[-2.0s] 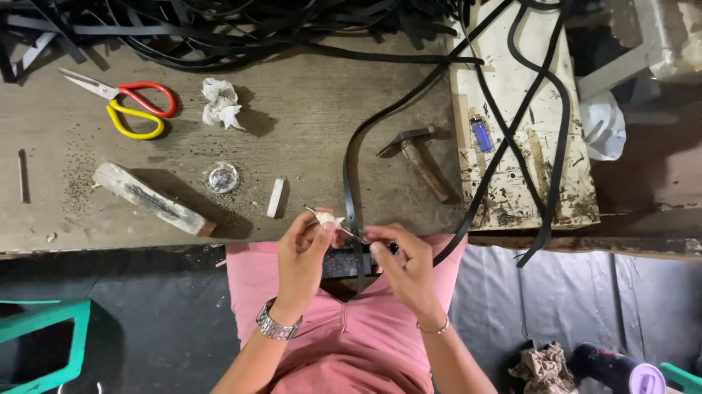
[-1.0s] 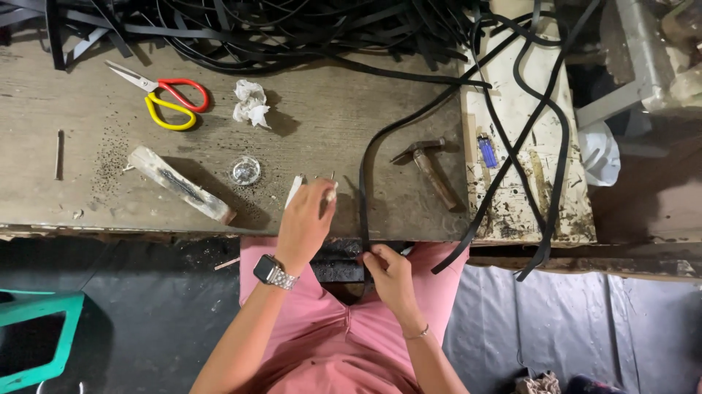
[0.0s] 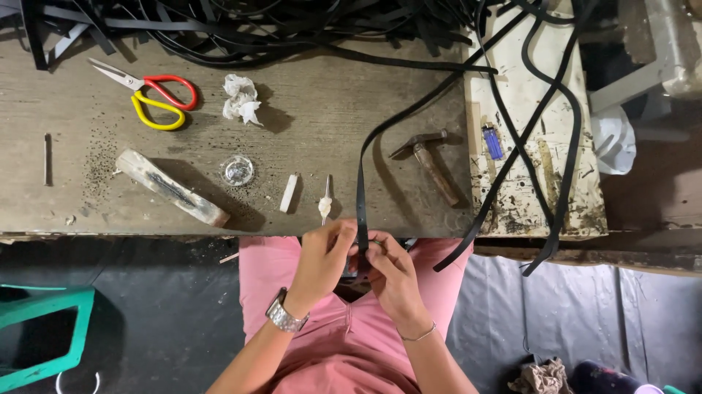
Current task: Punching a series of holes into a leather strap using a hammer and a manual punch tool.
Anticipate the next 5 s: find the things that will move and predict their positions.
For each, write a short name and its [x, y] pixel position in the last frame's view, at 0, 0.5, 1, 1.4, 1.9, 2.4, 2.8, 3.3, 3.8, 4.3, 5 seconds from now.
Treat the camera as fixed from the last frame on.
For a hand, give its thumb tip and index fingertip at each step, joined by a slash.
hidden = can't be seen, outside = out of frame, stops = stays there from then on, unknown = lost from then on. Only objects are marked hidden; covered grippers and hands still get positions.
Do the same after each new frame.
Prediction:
black leather strap: [374, 132] [396, 132] [331, 99] [312, 111] outside hidden hidden hidden hidden hidden hidden
black leather strap: [519, 146] [519, 146] [519, 146] [519, 146] [519, 146] [519, 146] [547, 142] [557, 151] [540, 144] [460, 91] [387, 87]
left hand: [351, 226]/[359, 243] [366, 188]/[383, 185] [325, 123]/[313, 108] [262, 95]/[254, 59] outside [266, 20]/[273, 3] [437, 202]/[447, 202] [473, 243]/[474, 235] [455, 233]/[466, 232] [395, 226]/[398, 213] [382, 236]/[376, 234]
right hand: [371, 254]/[361, 235] [397, 246]/[388, 246] [470, 163]/[452, 166] [507, 116]/[495, 110] outside [391, 23]/[385, 5] [480, 230]/[484, 223] [475, 257]/[468, 260] [476, 246]/[459, 254] [447, 116]/[455, 102] [355, 209]/[352, 166]

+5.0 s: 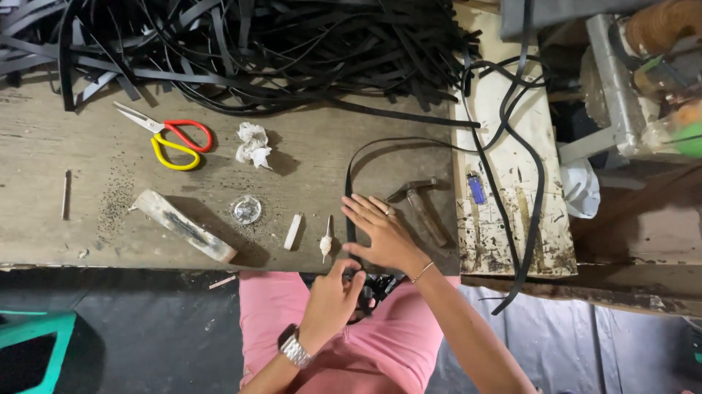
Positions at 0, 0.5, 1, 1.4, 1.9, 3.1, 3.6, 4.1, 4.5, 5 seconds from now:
metal punch with white wrapping: [326, 243] [327, 237] [327, 231] [334, 250] [352, 243] [325, 220] [334, 222] [343, 224] stops
left hand: [366, 273]/[360, 269] [334, 249]/[321, 245] [326, 234]/[329, 224] [325, 244]/[332, 232] [343, 262]/[356, 242] [322, 219]/[328, 208] [335, 220]/[339, 211] [342, 225]/[347, 217] stops
right hand: [342, 246]/[340, 206] [338, 258]/[343, 207] [338, 259]/[343, 211] [339, 259]/[345, 214] [346, 261]/[346, 213] [345, 252]/[347, 211] [344, 266]/[346, 213] stops

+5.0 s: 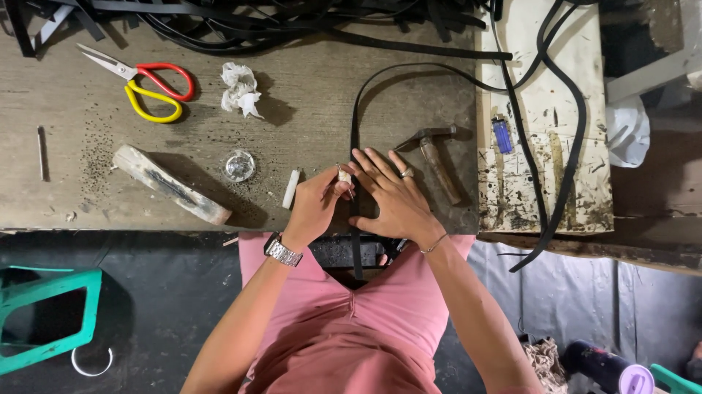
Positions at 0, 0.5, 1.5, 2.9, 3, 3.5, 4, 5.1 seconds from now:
metal punch with white wrapping: [344, 178] [344, 176] [355, 192] [360, 198] [362, 198] [359, 196] [340, 183] [355, 200]
wooden-handled hammer: [437, 163] [437, 163] [437, 163] [398, 203] [405, 198] [420, 170] stops
left hand: [346, 182]/[352, 172] [346, 179]/[352, 169] [361, 198]/[364, 187] [358, 201]/[363, 196] [361, 202]/[369, 190] [359, 201]/[365, 188] [341, 184]/[346, 174] [360, 203]/[365, 190]
right hand: [347, 226]/[349, 164] [349, 227]/[350, 165] [414, 175]/[414, 151] [393, 224]/[409, 224] [409, 219]/[423, 228] [360, 212]/[365, 180] [348, 217]/[351, 180] [381, 198]/[382, 168]

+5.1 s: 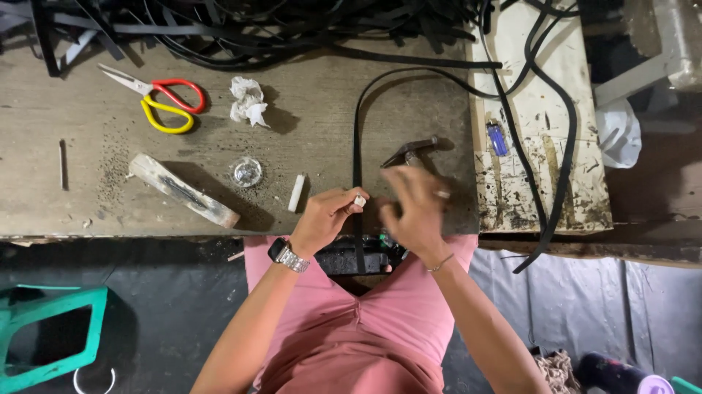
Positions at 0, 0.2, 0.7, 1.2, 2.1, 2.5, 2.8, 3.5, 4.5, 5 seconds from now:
metal punch with white wrapping: [359, 201] [361, 201] [358, 203] [362, 205] [328, 179] [336, 181] [339, 182] [347, 184] [356, 194] [359, 197]
wooden-handled hammer: [418, 163] [421, 168] [393, 210] [398, 198] [434, 173] [434, 173] [434, 173] [434, 173] [429, 170] [399, 194]
black leather strap: [375, 80] [375, 80] [375, 80] [375, 80] [373, 84] [372, 93] stops
left hand: [363, 204]/[367, 191] [360, 204]/[366, 196] [357, 204]/[366, 204] [358, 205]/[363, 205] [327, 178]/[339, 175] [335, 181]/[344, 177] [339, 183]/[346, 178] [348, 187]/[353, 178] [356, 196]/[363, 189] [357, 198]/[361, 199]
right hand: [383, 201]/[384, 171] [419, 180]/[433, 166] [394, 225]/[405, 211] [395, 217]/[404, 197] [353, 225]/[356, 190] [353, 215]/[362, 191] [349, 221]/[351, 177] [348, 221]/[354, 180] [424, 181]/[439, 170] [392, 215]/[401, 196]

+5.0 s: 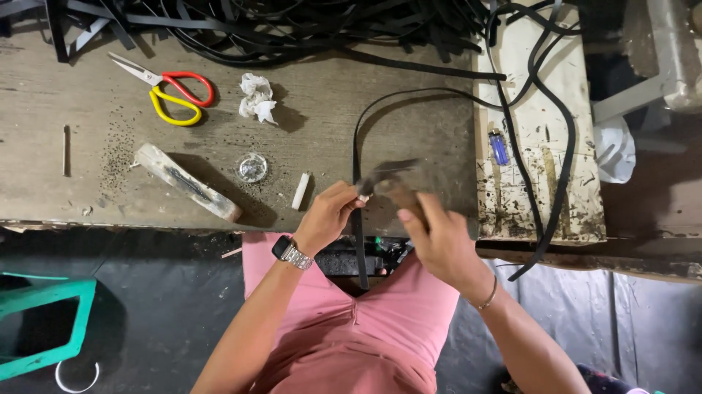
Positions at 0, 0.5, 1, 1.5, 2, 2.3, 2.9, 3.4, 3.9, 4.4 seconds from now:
metal punch with white wrapping: [362, 198] [364, 199] [362, 196] [335, 176] [351, 184] [353, 185] [361, 191] [361, 194] [360, 194] [351, 184]
wooden-handled hammer: [403, 196] [393, 197] [435, 167] [435, 167] [435, 167] [435, 167] [435, 168] [404, 192] [420, 173] [438, 174]
left hand: [359, 199]/[364, 200] [358, 199]/[363, 204] [360, 198]/[366, 194] [335, 174]/[344, 168] [351, 185]/[356, 176] [352, 188]/[359, 181] [355, 193]/[365, 189] [354, 195]/[361, 197] [359, 196]/[364, 192] [354, 188]/[356, 189]
right hand: [395, 216]/[404, 199] [389, 216]/[400, 196] [415, 185]/[416, 159] [351, 225]/[351, 185] [348, 228]/[355, 185] [347, 229]/[354, 186] [429, 179]/[442, 174] [399, 211]/[408, 200] [411, 187]/[423, 172] [348, 215]/[357, 186]

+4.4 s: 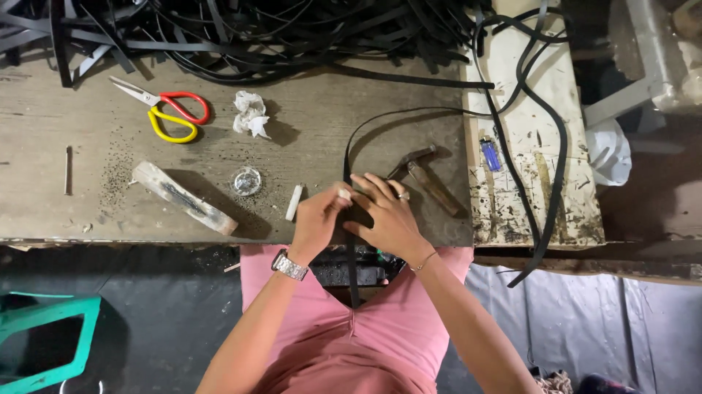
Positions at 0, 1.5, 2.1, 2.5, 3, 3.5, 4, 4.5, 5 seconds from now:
metal punch with white wrapping: [344, 195] [352, 200] [354, 204] [354, 206] [352, 199] [333, 192] [338, 191] [341, 191] [348, 197]
wooden-handled hammer: [429, 182] [422, 176] [380, 202] [379, 209] [415, 174] stops
black leather strap: [371, 119] [368, 130] [368, 130] [368, 130] [368, 130] [366, 138] stops
left hand: [347, 198]/[349, 199] [351, 203]/[359, 195] [348, 206]/[356, 199] [352, 208]/[360, 200] [349, 203]/[356, 193] [334, 192]/[340, 183] [340, 195]/[342, 187] [340, 193]/[343, 182] [344, 200]/[351, 192]
right hand: [343, 225]/[351, 196] [419, 192]/[435, 175] [383, 220]/[401, 206] [381, 226]/[396, 212] [395, 194]/[401, 170] [341, 232]/[347, 196] [342, 233]/[346, 190] [342, 235]/[348, 196] [340, 234]/[352, 199]

